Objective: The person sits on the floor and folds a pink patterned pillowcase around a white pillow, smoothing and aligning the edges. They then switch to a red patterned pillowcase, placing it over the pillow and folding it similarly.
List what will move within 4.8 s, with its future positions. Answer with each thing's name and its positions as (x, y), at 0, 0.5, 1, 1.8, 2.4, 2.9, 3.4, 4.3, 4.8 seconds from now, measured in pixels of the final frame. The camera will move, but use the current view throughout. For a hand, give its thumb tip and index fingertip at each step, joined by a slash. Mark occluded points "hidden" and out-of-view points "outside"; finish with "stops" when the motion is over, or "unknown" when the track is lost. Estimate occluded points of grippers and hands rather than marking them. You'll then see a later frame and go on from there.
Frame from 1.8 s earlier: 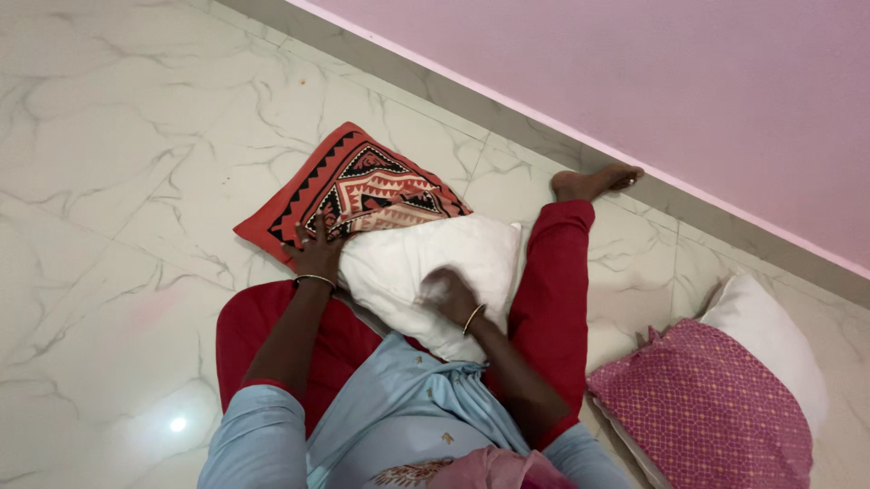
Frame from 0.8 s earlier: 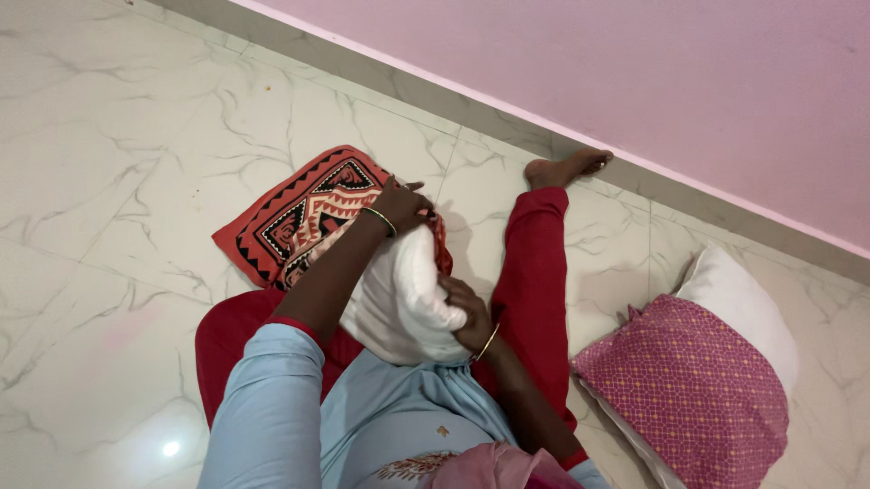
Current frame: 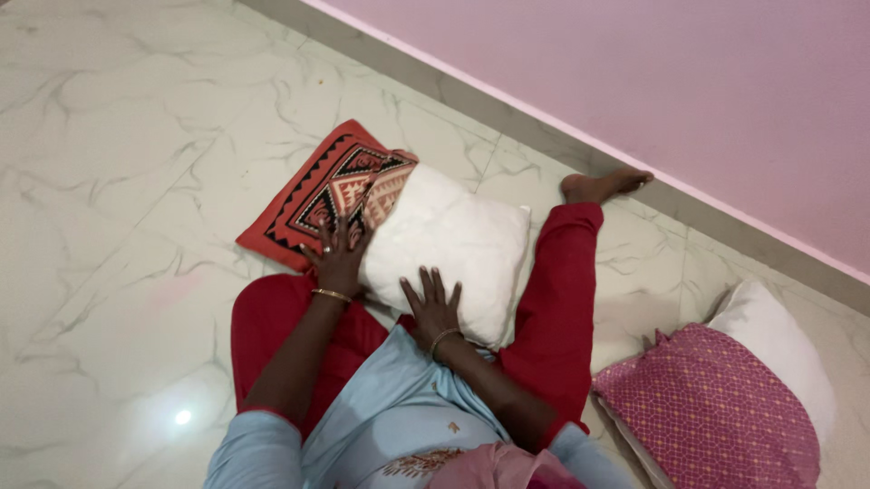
red patterned pillowcase: (330, 190) (332, 192) (355, 188) (377, 195) (385, 231) (292, 229) (276, 141) (437, 274) (430, 269)
white pillow: (442, 247) (416, 258) (429, 247) (450, 250) (455, 282) (463, 269) (466, 228) (466, 216) (466, 216)
left hand: (353, 272)/(369, 226) (326, 254)/(335, 206) (328, 248)/(321, 209) (333, 255)/(333, 238) (356, 262)/(350, 237) (247, 217)/(259, 223) (221, 89)/(235, 89) (395, 235)/(375, 202) (370, 249)/(357, 230)
right hand: (413, 320)/(408, 272) (434, 298)/(421, 273) (462, 298)/(456, 283) (403, 311)/(399, 257) (460, 340)/(445, 335) (467, 353)/(441, 330) (421, 294)/(407, 247) (517, 287)/(508, 283) (490, 287)/(501, 283)

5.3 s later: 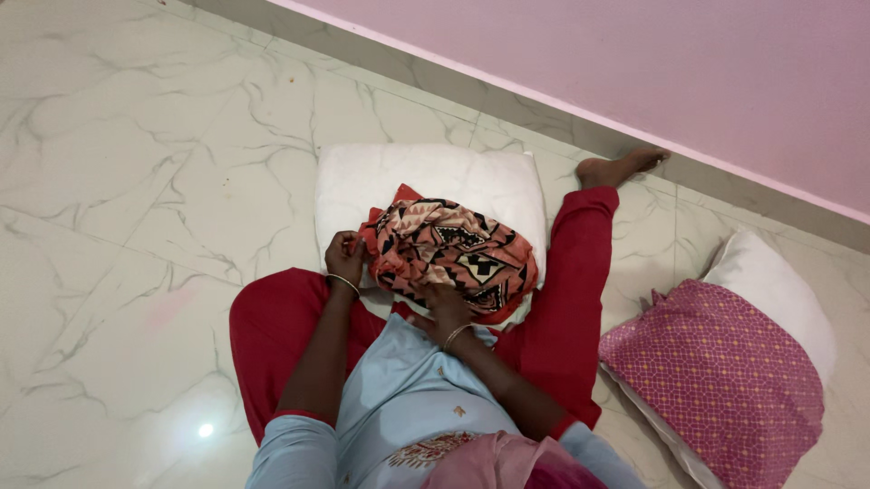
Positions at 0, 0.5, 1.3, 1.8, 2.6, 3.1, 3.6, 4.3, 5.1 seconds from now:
red patterned pillowcase: (449, 255) (447, 260) (458, 259) (484, 280) (468, 283) (499, 101) (454, 204) (457, 263) (451, 270)
left hand: (362, 239)/(358, 237) (356, 239)/(351, 239) (330, 234)/(329, 241) (302, 231)/(305, 241) (316, 228)/(312, 220) (245, 8)/outside (299, 243)/(280, 237) (294, 284)/(271, 257) (356, 250)/(326, 216)
right hand: (417, 313)/(420, 287) (453, 303)/(456, 281) (579, 299)/(603, 288) (676, 261)/(678, 267) (563, 237)/(560, 243) (826, 107)/(806, 94) (624, 270)/(622, 260) (619, 312)/(620, 309) (547, 233)/(552, 230)

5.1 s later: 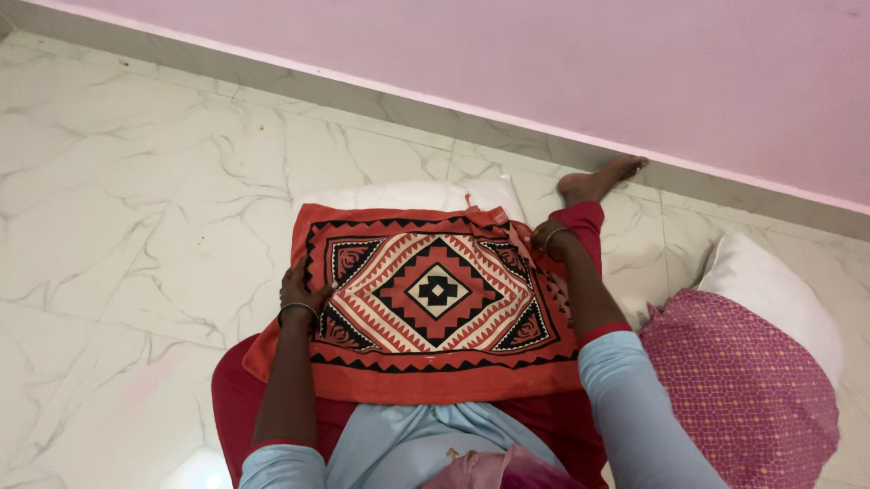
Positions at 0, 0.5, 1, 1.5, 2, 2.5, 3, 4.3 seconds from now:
red patterned pillowcase: (435, 296) (439, 293) (439, 291) (437, 291) (423, 241) (422, 243) (418, 247) (361, 257)
left hand: (336, 286)/(303, 255) (340, 289)/(307, 255) (340, 285)/(308, 253) (333, 226)/(321, 216) (285, 168)/(268, 160) (305, 301)/(277, 291) (295, 302)/(278, 280) (341, 308)/(305, 276)
right hand: (529, 249)/(534, 244) (533, 200)/(541, 187) (553, 203)/(560, 200) (526, 237)/(530, 237) (537, 140)/(539, 133) (553, 266)/(580, 252) (580, 255)/(576, 258) (427, 331)/(446, 284)

